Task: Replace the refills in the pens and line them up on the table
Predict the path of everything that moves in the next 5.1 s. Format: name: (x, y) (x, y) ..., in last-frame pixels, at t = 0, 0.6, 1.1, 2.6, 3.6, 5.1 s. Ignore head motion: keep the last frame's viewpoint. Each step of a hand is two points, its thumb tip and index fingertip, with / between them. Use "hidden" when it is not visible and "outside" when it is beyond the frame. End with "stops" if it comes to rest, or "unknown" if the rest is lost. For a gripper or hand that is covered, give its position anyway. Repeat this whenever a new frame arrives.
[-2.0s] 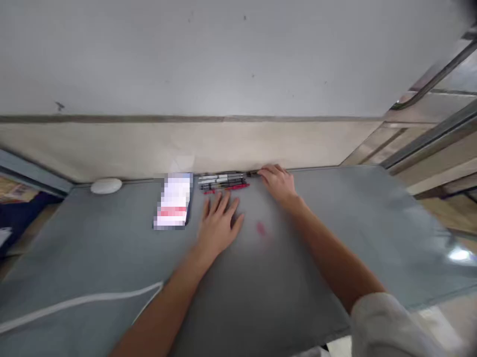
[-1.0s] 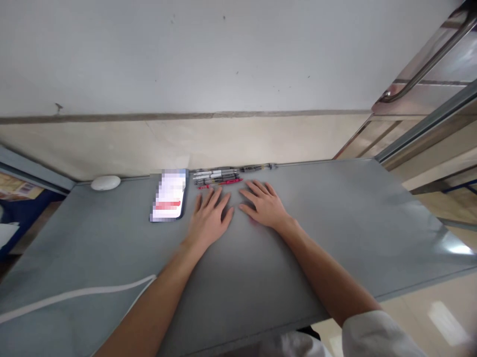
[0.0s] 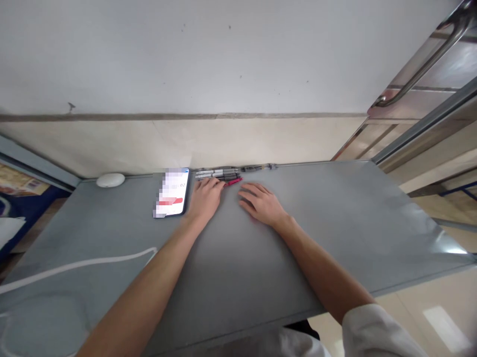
red pen barrel: (224, 184) (231, 202) (230, 199) stops
red pen grip section with cap: (234, 181) (245, 182) (247, 181) (244, 188) stops
left hand: (222, 188)/(227, 184) (235, 197)/(240, 196) (237, 195)/(240, 200) (239, 202)/(240, 207) (239, 202)/(241, 204) (239, 201)/(240, 200)
right hand: (242, 202)/(237, 195) (248, 179)/(249, 179) stops

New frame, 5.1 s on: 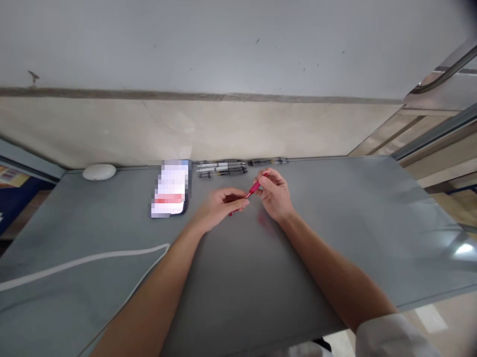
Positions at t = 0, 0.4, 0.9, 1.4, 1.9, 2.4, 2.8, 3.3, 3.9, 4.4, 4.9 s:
left hand: (248, 202)/(248, 200) (248, 201)/(250, 203) (249, 202)/(249, 209) (249, 204)/(250, 202) (249, 202)/(250, 198) (250, 201)/(250, 210) (249, 201)/(249, 197) (249, 201)/(250, 198) (248, 198)/(249, 197) (248, 200)/(250, 205) (249, 201)/(248, 198)

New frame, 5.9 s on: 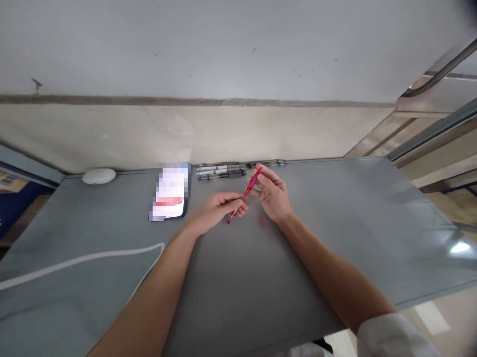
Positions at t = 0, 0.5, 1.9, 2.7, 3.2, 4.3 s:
red pen barrel: (237, 208) (233, 212) (228, 200) (229, 199) (234, 205) (235, 209)
red pen grip section with cap: (253, 180) (254, 173) (241, 179) stops
red ink refill: hidden hidden (226, 176) (231, 176) (244, 184) (261, 184)
left hand: (243, 203)/(248, 206) (239, 205)/(245, 199) (229, 191)/(231, 187) (232, 192)/(234, 186) (242, 198)/(242, 191) (244, 202)/(247, 201)
right hand: (260, 177)/(258, 167) (259, 168)/(260, 162) (246, 176)/(241, 178) (242, 176)/(237, 168) (252, 182)/(253, 174) (275, 169)/(279, 167)

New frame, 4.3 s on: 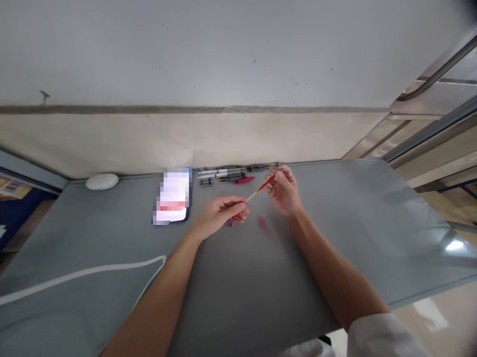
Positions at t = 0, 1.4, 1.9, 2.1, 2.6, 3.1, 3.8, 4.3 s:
red pen barrel: (236, 212) (229, 201) (227, 200) (227, 201) (230, 199) (231, 200) (231, 198) (234, 200)
red ink refill: (262, 187) (260, 197) (259, 197) (259, 197) stops
left hand: (245, 206)/(248, 204) (229, 193)/(226, 183) (224, 193)/(222, 183) (225, 193)/(223, 183) (232, 195)/(230, 184) (233, 198)/(232, 186) (234, 197)/(230, 185) (238, 198)/(233, 186)
right hand: (275, 174)/(278, 171) (263, 186)/(263, 183) (262, 185)/(260, 181) (261, 184)/(258, 182) (257, 187)/(253, 183) (258, 187)/(253, 183) (258, 186)/(257, 184) (259, 185)/(259, 183)

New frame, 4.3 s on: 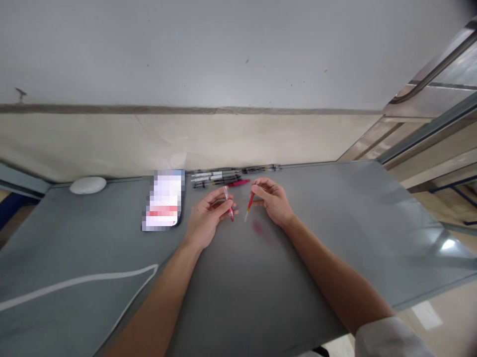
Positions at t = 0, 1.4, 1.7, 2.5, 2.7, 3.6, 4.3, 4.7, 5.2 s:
red ink refill: (250, 201) (256, 202) (255, 200) (255, 195) (254, 198) (248, 199) (246, 178) (247, 180) (238, 192)
left hand: (232, 201)/(228, 189) (224, 200)/(221, 187) (225, 201)/(224, 189) (226, 200)/(224, 188) (225, 200)/(222, 188) (227, 200)/(223, 187) (232, 204)/(236, 197) (233, 207)/(237, 201) (234, 208)/(237, 201)
right hand: (255, 188)/(255, 186) (259, 186)/(256, 185) (260, 186)/(257, 185) (261, 184)/(259, 181) (260, 184)/(259, 182) (253, 186)/(253, 183) (258, 163)/(260, 162) (258, 168)/(260, 168) (245, 182)/(249, 181)

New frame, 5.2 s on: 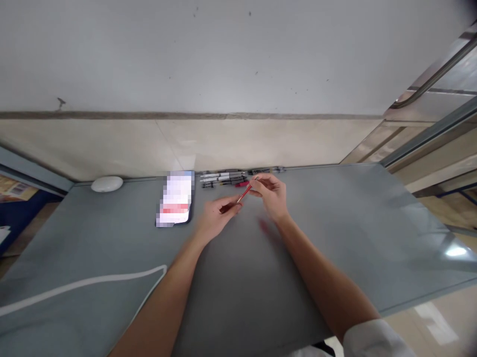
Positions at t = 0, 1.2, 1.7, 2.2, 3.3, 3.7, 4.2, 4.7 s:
red pen barrel: (236, 203) (236, 203) (232, 200) (225, 199) (224, 198) (222, 198) (228, 205) (230, 203)
red pen grip section with cap: (242, 183) (242, 183) (242, 183) (244, 183) (241, 184) (249, 186) (253, 192) (258, 181)
red ink refill: (246, 191) (244, 192) (242, 189) (231, 181) (228, 179) (225, 177) (226, 181) (239, 185)
left hand: (242, 206)/(244, 200) (240, 204)/(244, 198) (237, 202)/(239, 196) (230, 197)/(231, 192) (227, 196)/(228, 191) (227, 195)/(228, 189) (231, 198)/(230, 186) (237, 199)/(238, 191)
right hand: (253, 182)/(256, 181) (252, 181)/(255, 181) (249, 181)/(250, 179) (250, 184)/(245, 184) (247, 183)/(241, 185) (249, 188)/(246, 182) (255, 193)/(253, 186) (258, 182)/(261, 175)

